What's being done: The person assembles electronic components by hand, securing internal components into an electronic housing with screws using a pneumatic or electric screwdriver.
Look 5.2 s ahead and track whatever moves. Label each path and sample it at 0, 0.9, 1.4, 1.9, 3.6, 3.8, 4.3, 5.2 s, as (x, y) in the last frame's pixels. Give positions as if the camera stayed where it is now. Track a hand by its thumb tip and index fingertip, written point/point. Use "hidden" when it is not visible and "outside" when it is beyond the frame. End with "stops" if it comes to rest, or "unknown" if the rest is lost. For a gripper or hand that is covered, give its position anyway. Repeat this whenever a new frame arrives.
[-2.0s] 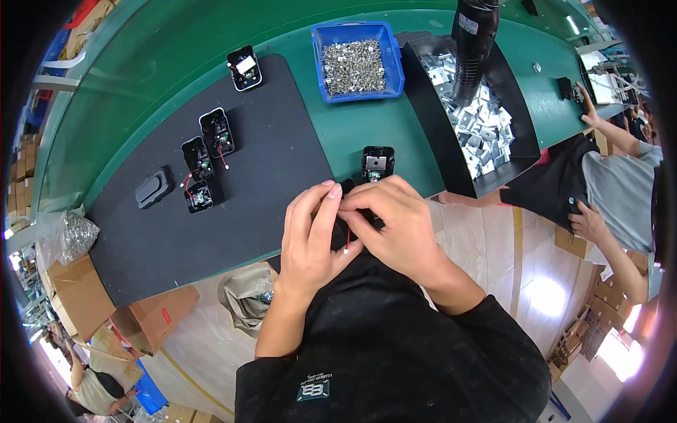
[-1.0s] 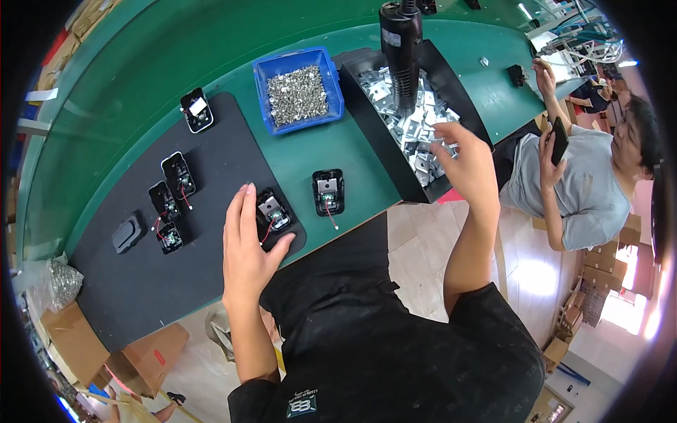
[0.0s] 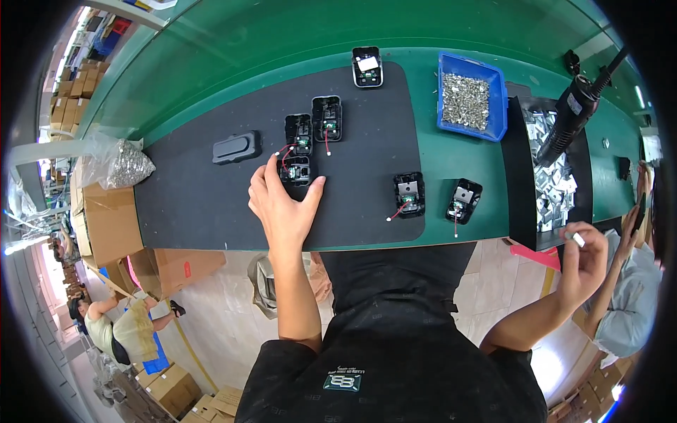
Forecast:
black housing with red wire: (295, 170) (330, 187) (348, 212) (400, 259) (367, 189) stops
black housing with red wire: (298, 133) (298, 133) (298, 133) (298, 133) (302, 136) (289, 161) (444, 229) (440, 254)
small metal plate: (578, 239) (445, 276) (433, 264) (399, 256) (366, 185) stops
small metal plate: hidden hidden hidden hidden hidden hidden (485, 257) (434, 247)
left hand: (319, 185)/(270, 158) (342, 243)/(308, 184) (354, 234)/(332, 186) (394, 276)/(400, 231) (313, 150)/(287, 129) (295, 175)/(269, 155) (418, 251)/(418, 212) (424, 273)/(419, 238)
right hand: (570, 234)/(579, 227) (443, 276)/(449, 269) (432, 271)/(442, 259) (408, 265)/(413, 259) (553, 199)/(555, 184) (578, 201)/(581, 190) (491, 259)/(499, 248) (438, 256)/(443, 219)

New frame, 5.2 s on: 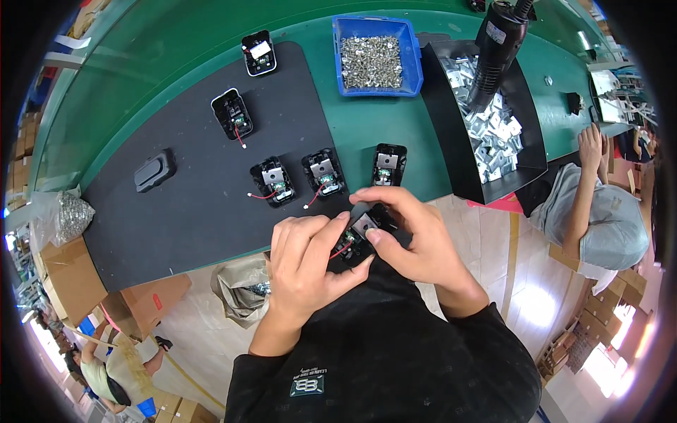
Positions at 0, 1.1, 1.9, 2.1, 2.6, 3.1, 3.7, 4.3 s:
black housing with red wire: (363, 234) (212, 216) (220, 202) stops
black housing with silver rim and red wire: (232, 113) (232, 113) (235, 116) (233, 125) (341, 210) (352, 230) (352, 237) (332, 259)
small metal plate: (364, 225) (211, 208) (221, 198) stops
small metal plate: hidden hidden hidden (469, 206) (339, 210) (351, 221) (349, 225) (328, 250)
left hand: (362, 254)/(342, 219) (237, 227)/(192, 193) (234, 141)/(217, 92) (243, 157)/(214, 100) (333, 231)/(326, 177) (348, 254)/(341, 198) (349, 259)/(338, 211) (337, 281)/(318, 234)
right hand: (370, 234)/(365, 192) (472, 152)/(473, 136) (498, 155)/(492, 142) (479, 205)/(476, 191) (348, 212)/(355, 202) (348, 227)/(358, 199) (345, 237)/(340, 201) (333, 259)/(332, 212)

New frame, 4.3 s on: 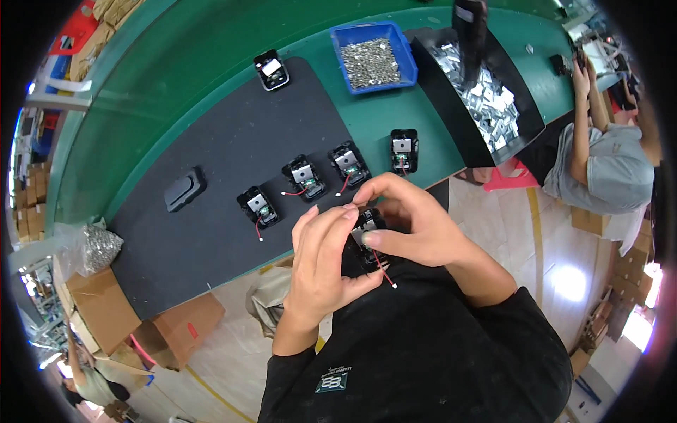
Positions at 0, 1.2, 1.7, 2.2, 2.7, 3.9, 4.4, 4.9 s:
black housing with silver rim and red wire: (369, 238) (219, 174) (226, 164) stops
black electric screwdriver: (470, 32) (568, 84) (496, 98) (461, 82) (551, 93) (522, 120) (507, 123) (492, 118)
small metal plate: (364, 231) (219, 168) (225, 160) stops
left hand: (376, 264)/(354, 214) (238, 196)/(206, 158) (216, 195)/(195, 150) (378, 83)/(377, 76) (380, 80)/(381, 77) (364, 184)/(375, 168) (365, 187)/(380, 176) (384, 217)/(383, 194)
right hand: (371, 238)/(363, 195) (551, 66)/(565, 46) (440, 115)/(460, 69) (427, 116)/(434, 87) (518, 89)/(534, 60) (597, 127)/(572, 42) (571, 147)/(562, 46) (544, 155)/(542, 57)

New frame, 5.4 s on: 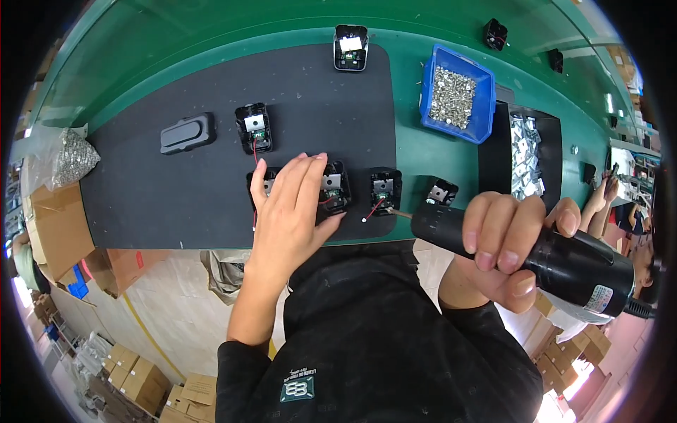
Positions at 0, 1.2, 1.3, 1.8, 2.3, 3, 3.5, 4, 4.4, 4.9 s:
black housing with red wire: (333, 187) (362, 229) (354, 202) (337, 183) (320, 164) stops
black electric screwdriver: (524, 252) (527, 254) (565, 244) (569, 244) (570, 264) (572, 273) (543, 295) (538, 290) (533, 292) (524, 297)
small metal plate: (331, 181) (364, 217) (353, 194) hidden hidden (319, 158) stops
left hand: (331, 217)/(326, 160) (366, 246)/(368, 189) (349, 225)/(355, 169) (396, 162)/(412, 115) (427, 102)/(429, 103) (445, 220)/(450, 206) (388, 263)/(396, 260) (381, 266)/(389, 260) (380, 252)/(385, 260) (379, 239)/(385, 257)
right hand: (516, 298)/(577, 211) (548, 317)/(602, 238) (610, 285)/(633, 213) (578, 251)/(598, 212) (569, 266)/(594, 233) (584, 299)/(609, 258) (561, 349)/(603, 289) (557, 344)/(600, 277) (551, 342)/(601, 277) (528, 355)/(584, 303)

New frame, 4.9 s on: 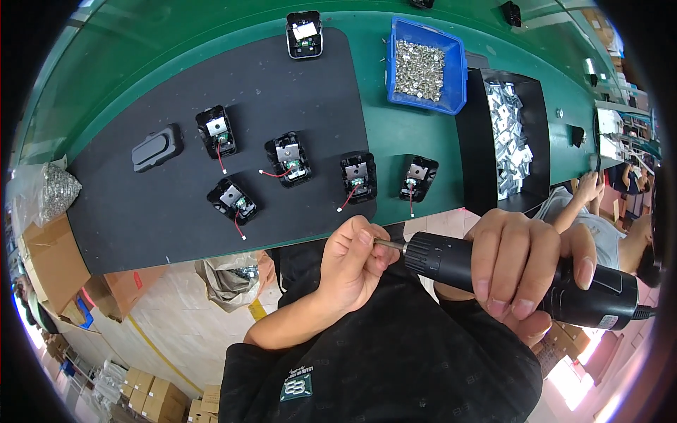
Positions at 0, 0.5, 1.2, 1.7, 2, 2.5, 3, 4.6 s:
black housing with red wire: (232, 200) (232, 200) (232, 200) (254, 219) (322, 239) (341, 243) (342, 249) hidden
black electric screwdriver: (520, 277) (508, 288) (507, 248) (510, 257) (493, 276) (496, 270) (487, 274) (559, 245)
small metal plate: (231, 195) (231, 195) (231, 195) (250, 211) (316, 228) (337, 228) (338, 234) hidden
left hand: (358, 228)/(367, 246) (357, 228)/(364, 245) (326, 268)/(276, 228) (277, 225)/(228, 183) (336, 252)/(316, 191) (351, 257)/(339, 198) (351, 260)/(342, 203) (401, 83)/(403, 76)
right hand: (531, 341)/(590, 279) (500, 351)/(564, 307) (514, 309)/(563, 233) (513, 320)/(568, 240) (488, 349)/(565, 259) (492, 330)/(550, 243) (462, 321)/(509, 275) (541, 241)/(567, 206)

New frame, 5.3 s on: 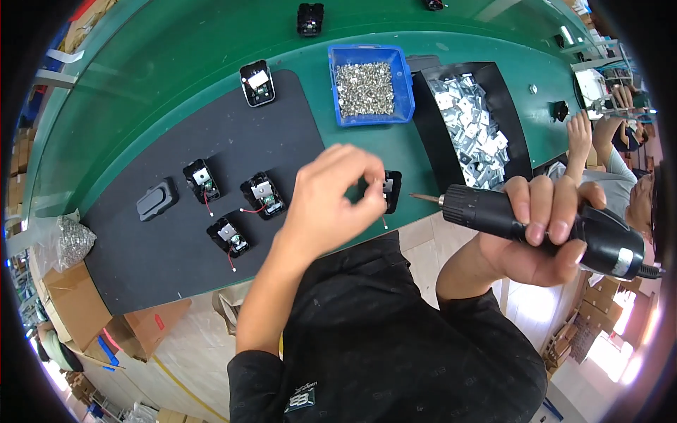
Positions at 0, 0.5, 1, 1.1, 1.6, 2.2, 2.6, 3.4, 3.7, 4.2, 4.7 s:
black housing with silver rim and red wire: (201, 181) (201, 181) (201, 181) (201, 181) (201, 181) (221, 197) (325, 224) (331, 236) (334, 244) (250, 185) hidden
black electric screwdriver: (543, 225) (509, 241) (498, 243) (495, 240) (493, 229) (493, 231) (462, 242) (441, 257) (446, 258) (555, 252) (541, 214)
small metal plate: (201, 176) (201, 176) (201, 176) (201, 176) (201, 176) (220, 189) (324, 213) hidden hidden (241, 176) hidden
left hand: (373, 186)/(373, 177) (372, 225)/(372, 210) (370, 226)/(366, 211) (369, 230)/(364, 208) (217, 204)/(192, 150) (252, 219)/(201, 163) (332, 246)/(329, 185) (341, 251)/(341, 177) (347, 259)/(343, 186) (257, 201)/(240, 142) (281, 132)/(276, 100)
right hand: (575, 265)/(601, 189) (554, 295)/(589, 205) (529, 305)/(571, 217) (524, 301)/(563, 213) (520, 273)/(544, 177) (525, 287)/(561, 190) (467, 316)/(516, 195) (398, 298)/(447, 236) (392, 300)/(432, 253) (594, 313)/(631, 238) (556, 230)/(574, 161)

